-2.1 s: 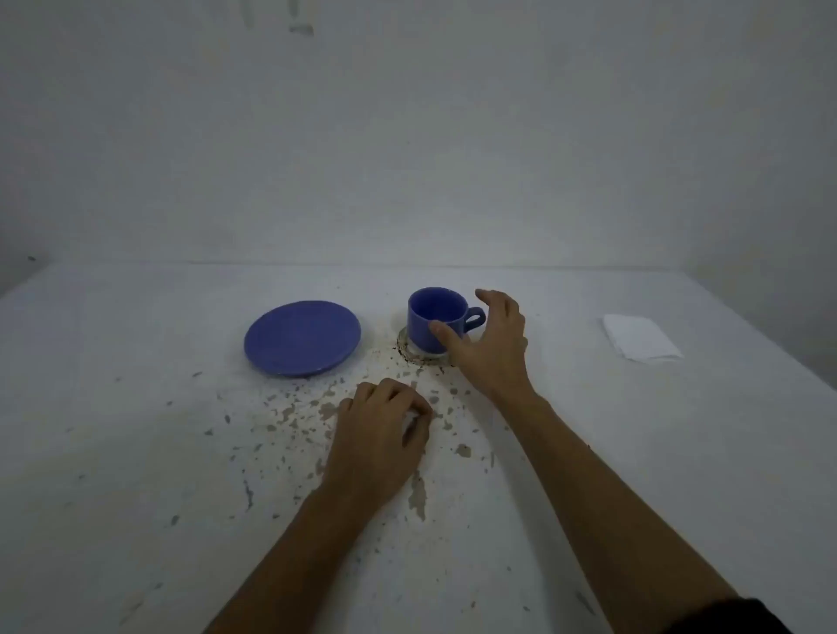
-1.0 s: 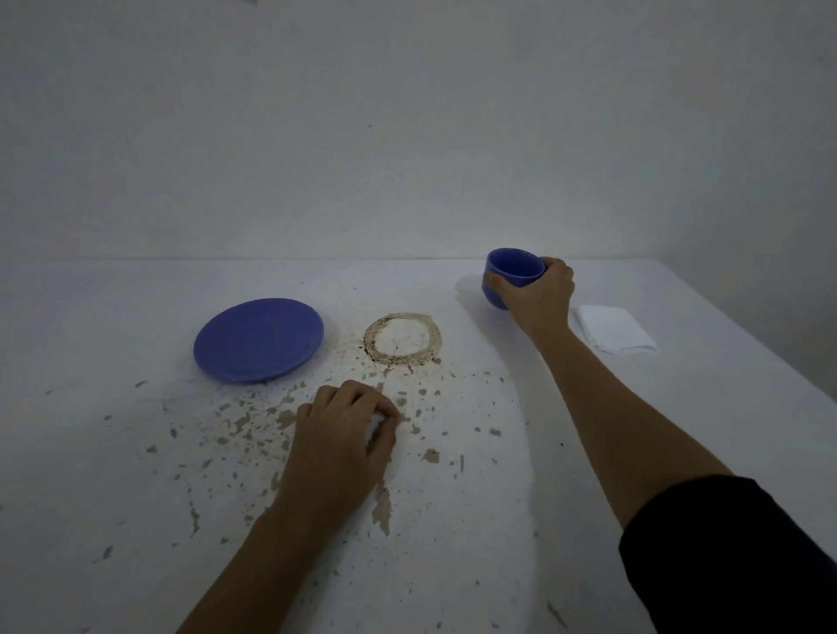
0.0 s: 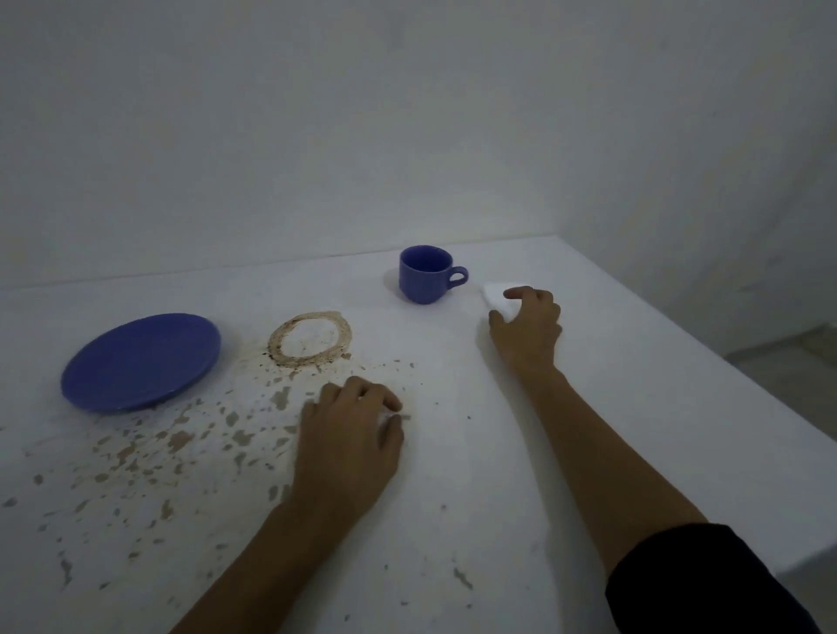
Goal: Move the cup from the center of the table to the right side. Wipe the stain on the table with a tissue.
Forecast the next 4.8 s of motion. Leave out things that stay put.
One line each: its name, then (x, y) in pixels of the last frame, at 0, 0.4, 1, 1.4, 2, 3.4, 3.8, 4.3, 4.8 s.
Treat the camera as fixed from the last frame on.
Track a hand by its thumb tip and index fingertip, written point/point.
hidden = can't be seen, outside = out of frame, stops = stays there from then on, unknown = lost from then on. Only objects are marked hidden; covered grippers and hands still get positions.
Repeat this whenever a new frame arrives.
white tissue: (504, 297) (506, 298) (390, 337) (211, 408) (264, 402) (335, 340) (329, 350) (315, 352) (332, 343)
left hand: (395, 411)/(394, 403) (471, 398)/(464, 391) (376, 363)/(374, 350) (244, 378)/(241, 368) (297, 399)/(284, 369) (291, 417)/(293, 400) stops
right hand: (497, 311)/(510, 294) (502, 311)/(502, 311) (417, 332)/(408, 339) (269, 397)/(243, 397) (332, 348)/(307, 362) (333, 351)/(354, 327) (327, 370)/(330, 349) (327, 362)/(323, 348) (344, 367)/(336, 340)

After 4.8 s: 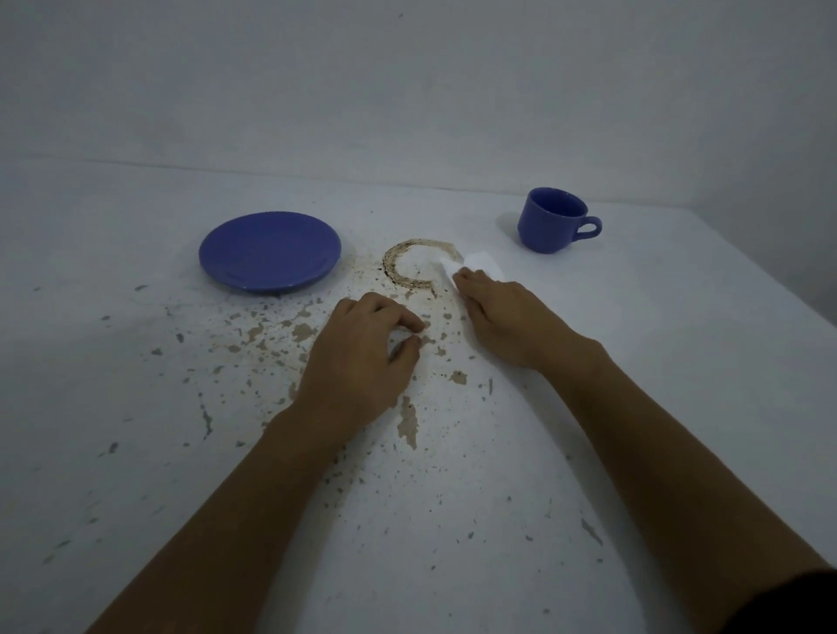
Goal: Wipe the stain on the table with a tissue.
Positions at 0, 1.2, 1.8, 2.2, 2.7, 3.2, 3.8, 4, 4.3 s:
white tissue: (471, 267) (453, 279) (468, 251) (454, 250) (450, 241) (464, 237) (449, 239) (451, 247) (428, 224)
right hand: (465, 298)/(457, 271) (454, 312)/(441, 282) (461, 275)/(456, 257) (451, 274)/(443, 261) (456, 272)/(438, 247) (464, 271)/(451, 239) (451, 283)/(435, 246) (460, 288)/(441, 251) (430, 263)/(413, 234)

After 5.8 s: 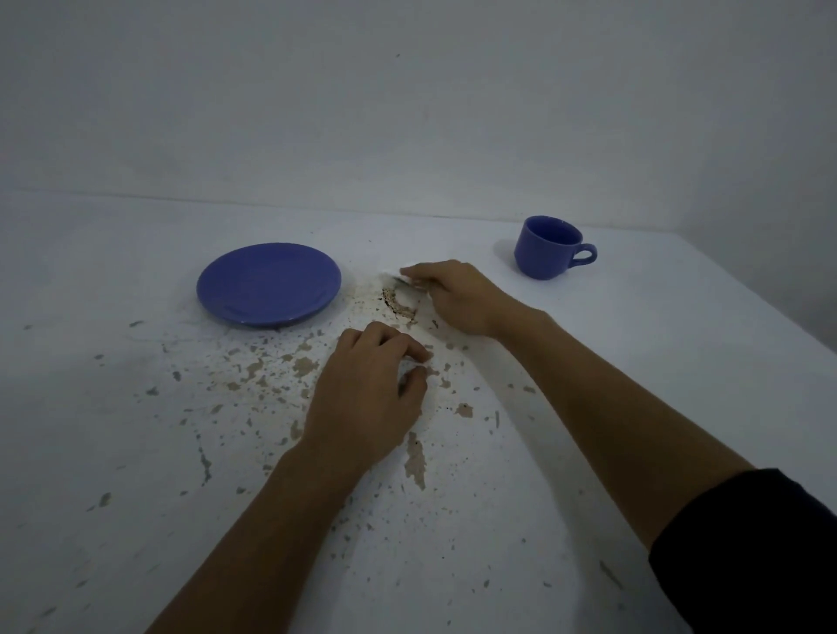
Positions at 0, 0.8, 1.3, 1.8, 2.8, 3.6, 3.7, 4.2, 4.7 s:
white tissue: (404, 280) (384, 277) (383, 292) (397, 297) (399, 297) (387, 305) (409, 301) (392, 310) (396, 312)
right hand: (430, 281)/(408, 268) (403, 301)/(375, 288) (418, 313)/(381, 303) (442, 315)/(394, 297) (408, 297)/(412, 295) (411, 311)/(387, 302) (429, 303)/(407, 294) (406, 316)/(392, 308) (412, 304)/(391, 298)

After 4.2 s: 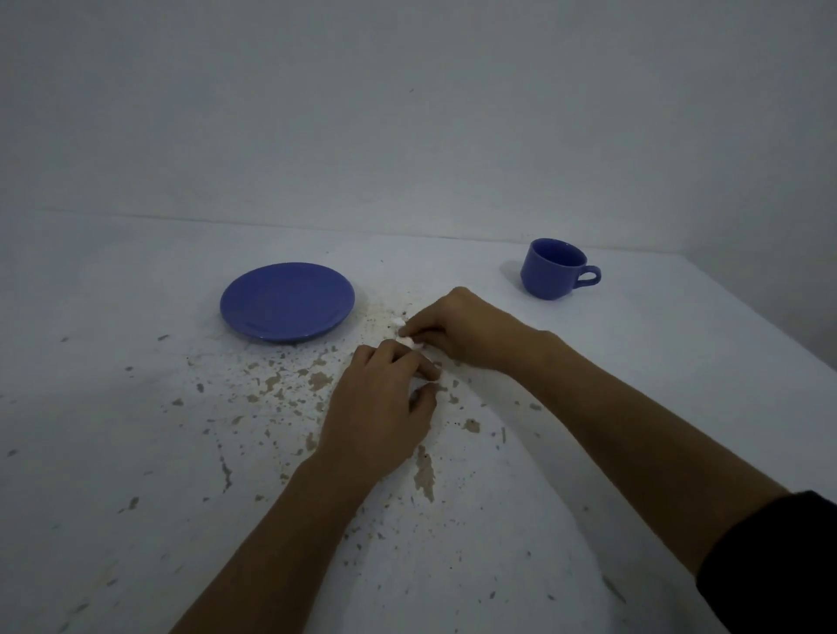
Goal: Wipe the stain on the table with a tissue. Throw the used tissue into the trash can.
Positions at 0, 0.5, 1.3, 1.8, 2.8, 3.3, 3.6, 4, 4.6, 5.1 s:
white tissue: (403, 328) (407, 330) (417, 317) (443, 326) (427, 354) (422, 336) (429, 355) (441, 389) outside outside
left hand: (434, 382)/(434, 370) (433, 381)/(435, 368) (433, 379)/(437, 367) (424, 380)/(430, 376) (422, 378)/(429, 372) (403, 369)/(416, 363) (394, 370)/(411, 366) (388, 366)/(418, 363) outside outside
right hand: (417, 334)/(403, 326) (422, 322)/(402, 317) (439, 322)/(415, 307) (454, 316)/(449, 312) (435, 347)/(413, 336) (445, 333)/(422, 322) (423, 368)/(403, 360) (450, 380)/(445, 361) outside outside

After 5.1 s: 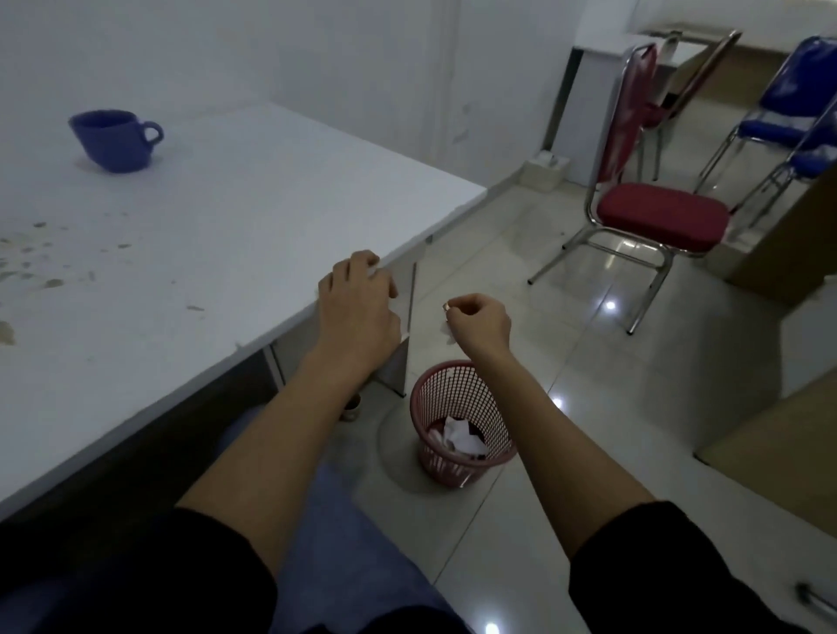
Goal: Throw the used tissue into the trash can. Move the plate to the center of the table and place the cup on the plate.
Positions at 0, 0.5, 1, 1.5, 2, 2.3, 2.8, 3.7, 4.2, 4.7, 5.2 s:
blue cup: (112, 140) (112, 140) (112, 140) (112, 140) (112, 140) (112, 140) (112, 140) (112, 140) (120, 139) (83, 132) outside
left hand: (381, 311)/(388, 292) (387, 310)/(389, 295) (231, 259)/(239, 252) outside outside outside outside (57, 252)/(61, 253) (64, 259)/(65, 260) (53, 256)/(57, 256) (35, 253)/(47, 255)
right hand: (452, 308)/(448, 302) (449, 321)/(444, 321) (254, 219)/(253, 227) outside outside outside outside (107, 191)/(116, 184) (144, 126)/(152, 114) (113, 127)/(116, 123) outside

